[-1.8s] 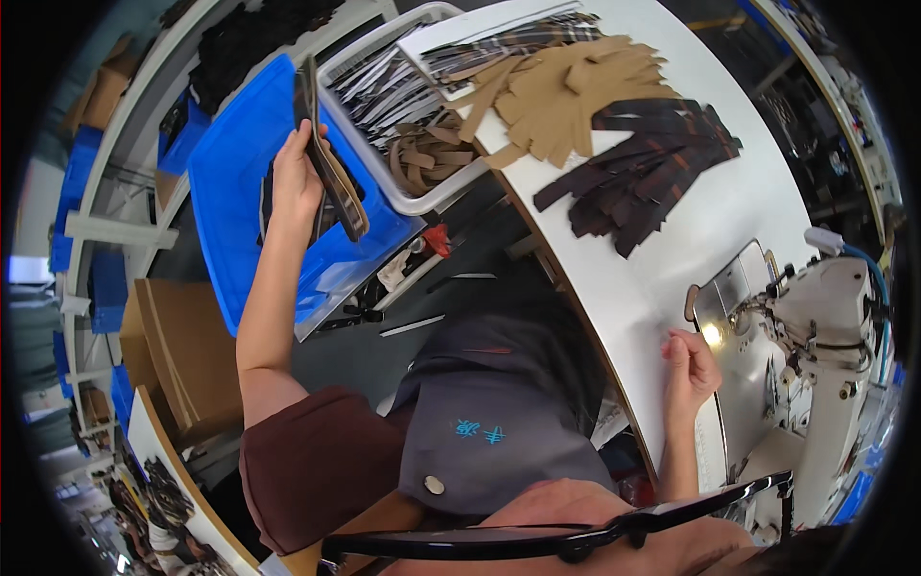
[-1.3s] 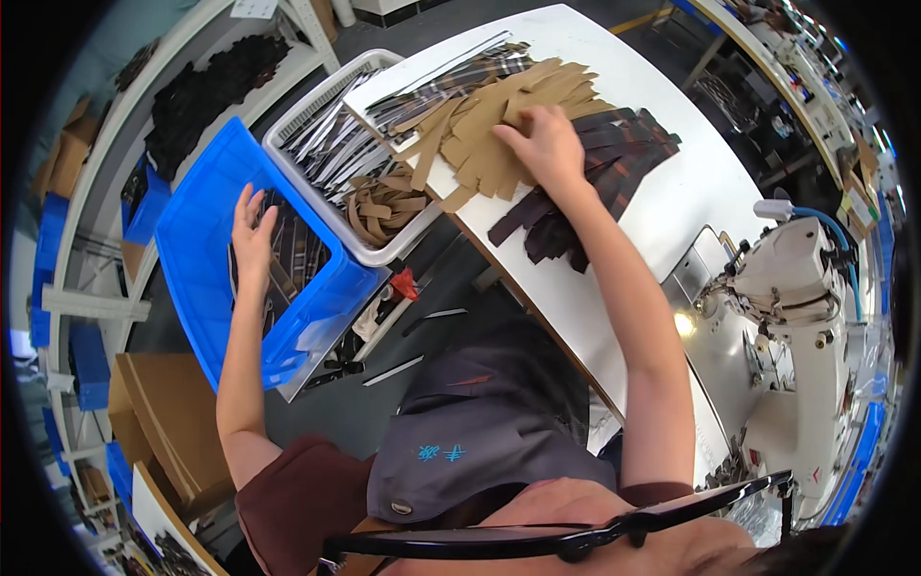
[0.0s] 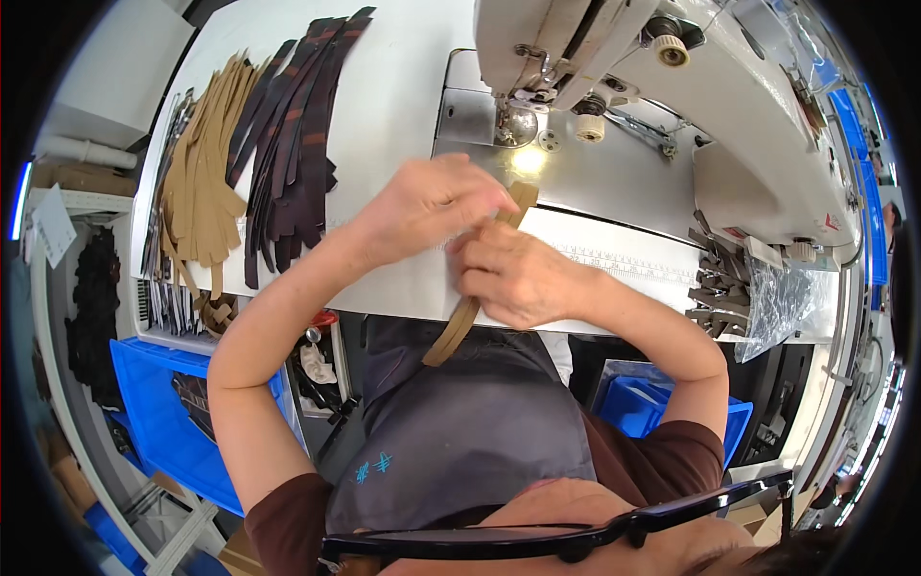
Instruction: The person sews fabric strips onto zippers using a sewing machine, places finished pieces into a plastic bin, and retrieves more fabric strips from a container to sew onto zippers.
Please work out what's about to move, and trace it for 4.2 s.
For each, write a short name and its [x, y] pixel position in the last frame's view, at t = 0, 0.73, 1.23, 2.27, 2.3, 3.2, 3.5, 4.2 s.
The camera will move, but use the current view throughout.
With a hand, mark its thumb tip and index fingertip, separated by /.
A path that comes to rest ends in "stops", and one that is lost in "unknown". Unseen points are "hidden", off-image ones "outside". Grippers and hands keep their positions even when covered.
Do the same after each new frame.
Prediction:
tan fabric strip: [471, 300] [475, 250] [511, 223] hidden hidden hidden [464, 215] [479, 243]
dark olive metal zipper: hidden [713, 242] [580, 254] [590, 246] [592, 247] [558, 261] [516, 260] [533, 242]
left hand: [480, 189]/[498, 201] [476, 199]/[492, 168] [570, 287]/[569, 303] [458, 314]/[450, 291] [460, 313]/[452, 291] [421, 246]/[462, 196] [425, 287]/[454, 245] [470, 252]/[491, 200]
right hand: [486, 292]/[472, 282] [728, 261]/[729, 246] [603, 236]/[604, 204] [616, 204]/[603, 177] [616, 204]/[602, 176] [557, 252]/[532, 215] [520, 225]/[483, 190] [559, 228]/[544, 190]

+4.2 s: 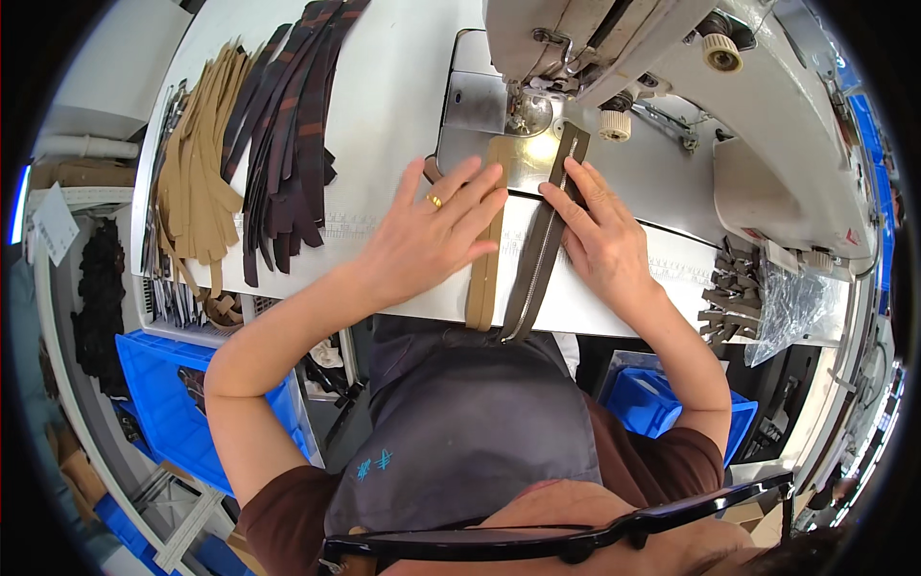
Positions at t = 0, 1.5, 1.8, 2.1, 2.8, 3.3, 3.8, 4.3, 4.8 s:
tan fabric strip: [488, 238] [487, 234] [486, 232] [489, 232] [483, 234] [506, 231] [512, 227] [513, 222] [509, 229]
dark olive metal zipper: [544, 238] [517, 224] [517, 223] [518, 223] [510, 226] [524, 234] stops
dark plaid fabric strip: hidden hidden hidden hidden hidden hidden [169, 152] [179, 130] [174, 141]
left hand: [478, 246]/[500, 193] [490, 161]/[498, 135] [491, 160]/[503, 134] [484, 163]/[502, 136] [485, 159]/[499, 136] [229, 153]/[225, 142] [169, 121]/[166, 123] [173, 106]/[167, 108] [181, 124]/[170, 134]
right hand: [572, 223]/[557, 184] [537, 184]/[527, 165] [537, 183]/[528, 164] [540, 177]/[528, 161] [516, 189]/[518, 147] [527, 176]/[527, 142] stops

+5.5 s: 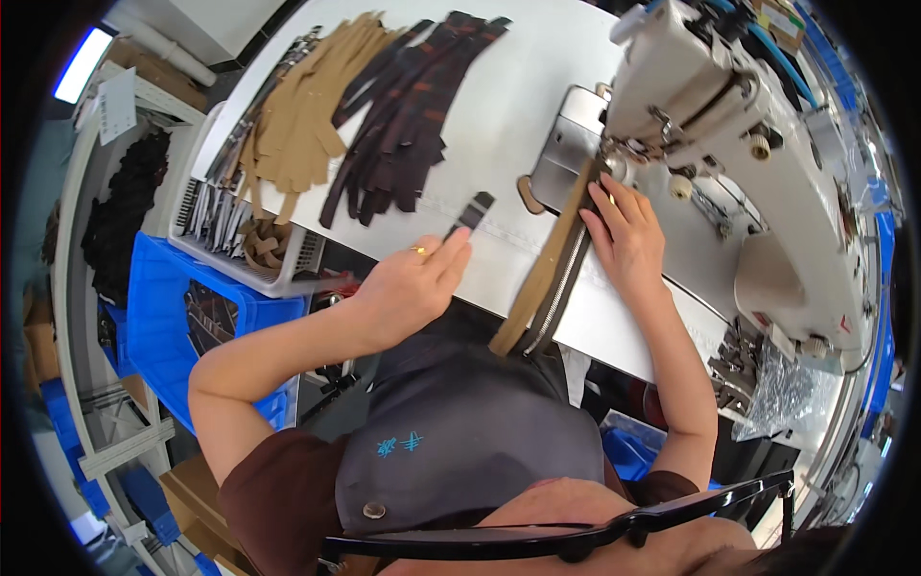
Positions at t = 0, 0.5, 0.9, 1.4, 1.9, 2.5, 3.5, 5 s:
tan fabric strip: [547, 259] [545, 262] [543, 259] [542, 266] [543, 268] [541, 272] [537, 277] [542, 287]
dark plaid fabric strip: [460, 230] [431, 295] [491, 290] [529, 256] [533, 254] [534, 254] [533, 257] [543, 257]
left hand: [435, 278]/[462, 250] [398, 290]/[451, 257] [512, 244]/[547, 216] [555, 191]/[587, 181] stops
right hand: [586, 215]/[596, 188] [582, 217]/[595, 192] [581, 219]/[593, 192] [577, 225]/[592, 193] [577, 232]/[589, 198] [574, 231]/[593, 198] [580, 227]/[601, 187] [584, 221]/[604, 186]

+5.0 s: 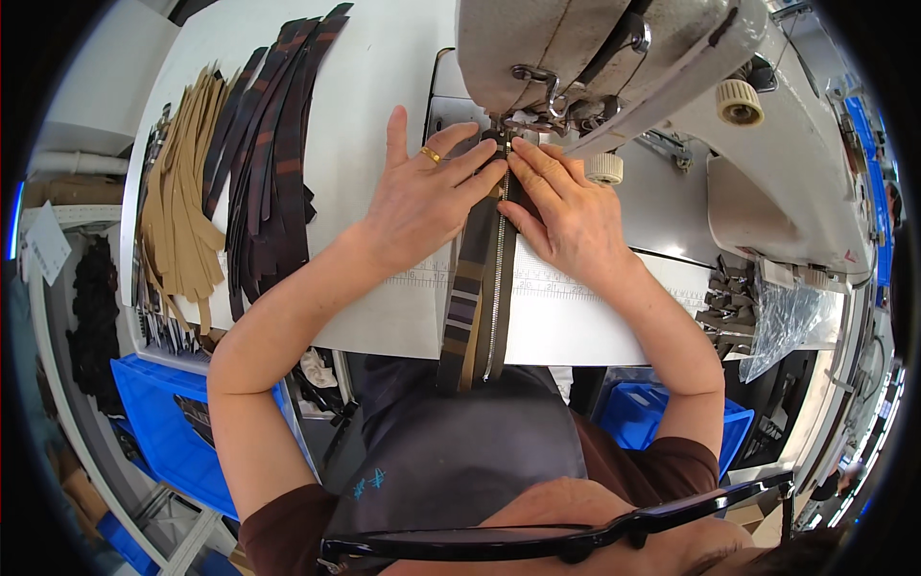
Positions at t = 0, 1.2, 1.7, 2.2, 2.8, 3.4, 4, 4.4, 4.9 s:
tan fabric strip: [479, 302] [483, 303] [480, 309] [474, 278] [481, 276] [474, 317] hidden hidden hidden
dark olive metal zipper: [499, 264] [505, 259] [507, 260] [508, 245] [506, 260] [499, 265] [503, 261] [506, 254] [504, 249]
left hand: [464, 187]/[497, 162] [462, 187]/[502, 155] [467, 178]/[501, 148] [442, 337]/[466, 314] [451, 343]/[473, 322] [451, 337]/[462, 320] [453, 340]/[482, 323] [454, 325]/[481, 316] [476, 210]/[486, 169]
right hand: [506, 208]/[518, 158] [542, 176]/[524, 135] [546, 174]/[525, 139] [514, 370]/[490, 356] [510, 376]/[503, 361] [490, 372]/[486, 361] [487, 380]/[491, 365] [495, 367]/[486, 341] [498, 369]/[484, 347]

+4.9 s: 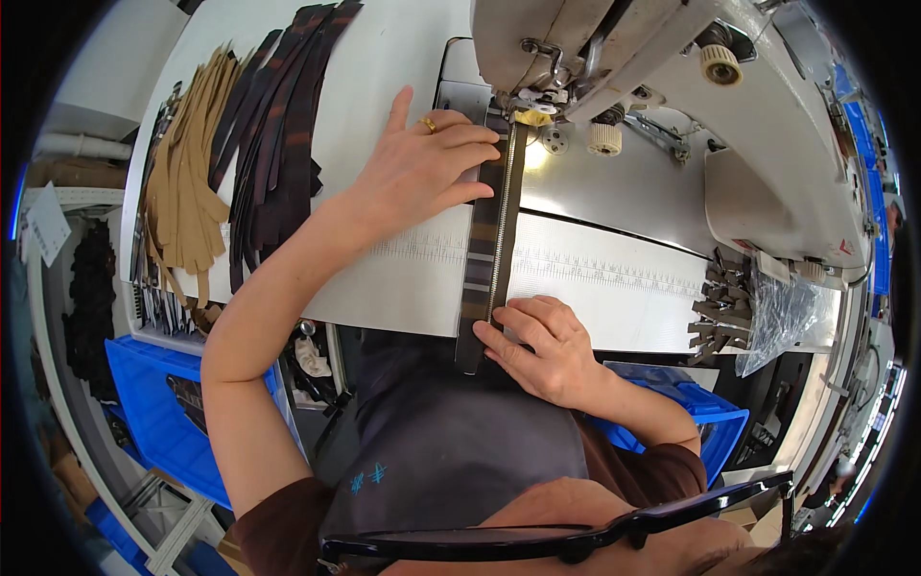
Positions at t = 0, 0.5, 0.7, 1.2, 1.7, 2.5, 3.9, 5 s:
dark olive metal zipper: [505, 230] [509, 209] [511, 194] [512, 171] [515, 148] [513, 143] [515, 133] hidden
dark plaid fabric strip: [484, 238] [487, 218] [489, 203] [494, 178] [499, 172] [496, 139] [504, 134] hidden
left hand: [479, 193]/[490, 153] [490, 193]/[498, 146] [484, 191]/[494, 145] [490, 192]/[494, 139] [485, 184]/[500, 139] [477, 182]/[490, 165] [473, 150]/[491, 138] [441, 120]/[461, 102]
right hand: [496, 352]/[482, 327] [492, 347]/[485, 305] [496, 329]/[488, 288] [504, 278]/[497, 231] [512, 224]/[504, 187] [527, 199]/[507, 173] [542, 147]/[538, 130] [553, 186]/[546, 156]

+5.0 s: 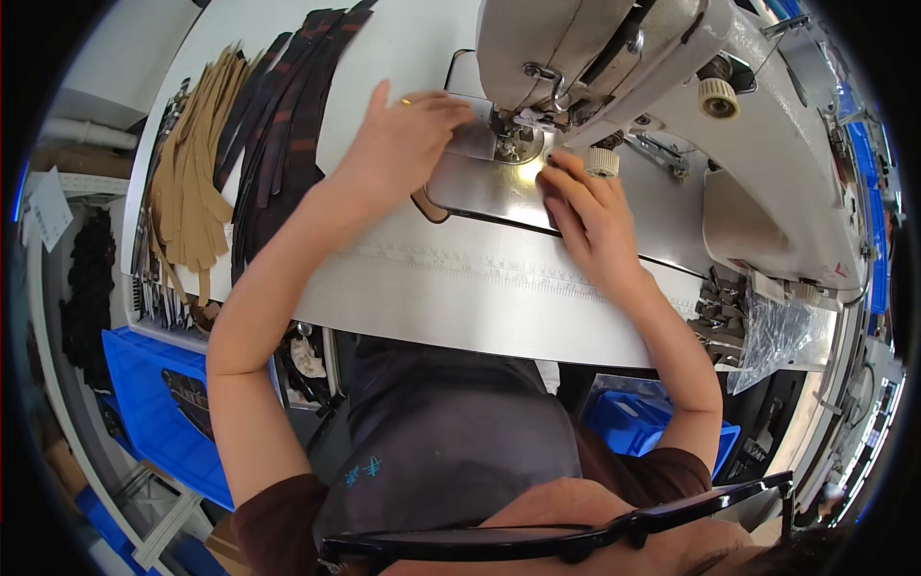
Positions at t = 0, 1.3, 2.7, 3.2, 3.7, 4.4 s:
dark olive metal zipper: hidden [489, 304] [499, 294] [512, 271] [517, 267] [494, 254]
dark plaid fabric strip: hidden [500, 315] [517, 304] [533, 277] [540, 273] [514, 258]
tan fabric strip: hidden hidden [448, 265] [471, 259] [476, 255] [463, 270]
left hand: [444, 130]/[465, 112] [281, 329]/[298, 307] [452, 281]/[477, 222] [488, 211]/[495, 162] [490, 196]/[499, 161] [474, 177]/[492, 158]
right hand: [552, 199]/[546, 170] [514, 233]/[484, 196] [536, 279]/[517, 252] [558, 234]/[541, 204] [565, 227]/[545, 197] [536, 204]/[524, 179]

